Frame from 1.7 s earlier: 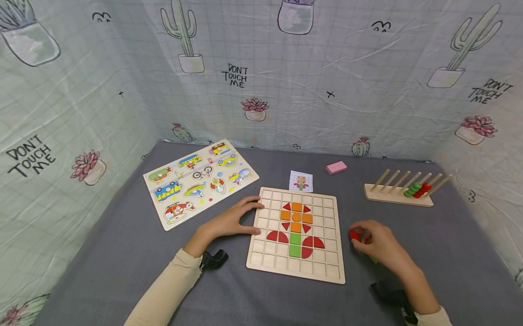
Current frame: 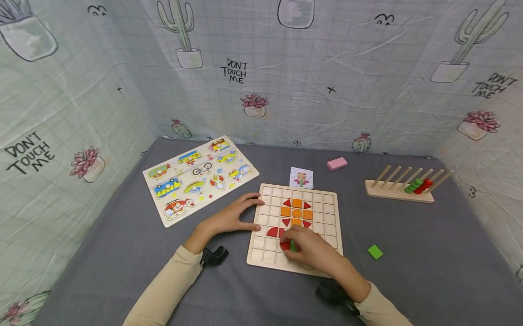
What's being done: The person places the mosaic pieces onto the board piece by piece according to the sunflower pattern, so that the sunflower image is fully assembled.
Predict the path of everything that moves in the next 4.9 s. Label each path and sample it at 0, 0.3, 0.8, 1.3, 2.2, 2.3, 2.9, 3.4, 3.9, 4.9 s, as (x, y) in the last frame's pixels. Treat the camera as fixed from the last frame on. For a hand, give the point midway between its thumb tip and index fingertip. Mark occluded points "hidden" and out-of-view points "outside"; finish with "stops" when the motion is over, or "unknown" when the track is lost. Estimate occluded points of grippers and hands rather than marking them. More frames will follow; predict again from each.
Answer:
green square mosaic piece: (375, 252) (375, 252) (375, 252) (375, 252) hidden hidden (374, 249) (367, 243) (360, 244) (325, 251)
right hand: (281, 250) (282, 251) (281, 250) (303, 247) (352, 243) (356, 244) (367, 249) (363, 247) (355, 246) (317, 254)

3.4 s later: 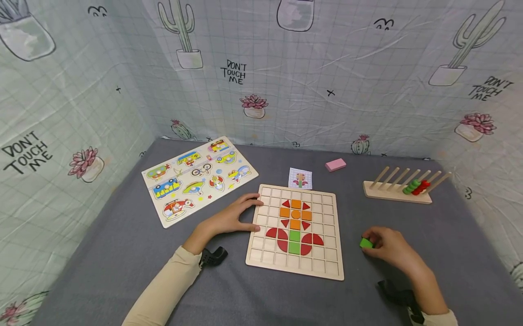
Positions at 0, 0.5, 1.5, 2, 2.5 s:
green square mosaic piece: (366, 244) (358, 244) (324, 251) (301, 261) hidden
right hand: (361, 247) (354, 247) (316, 255) (297, 265) unknown

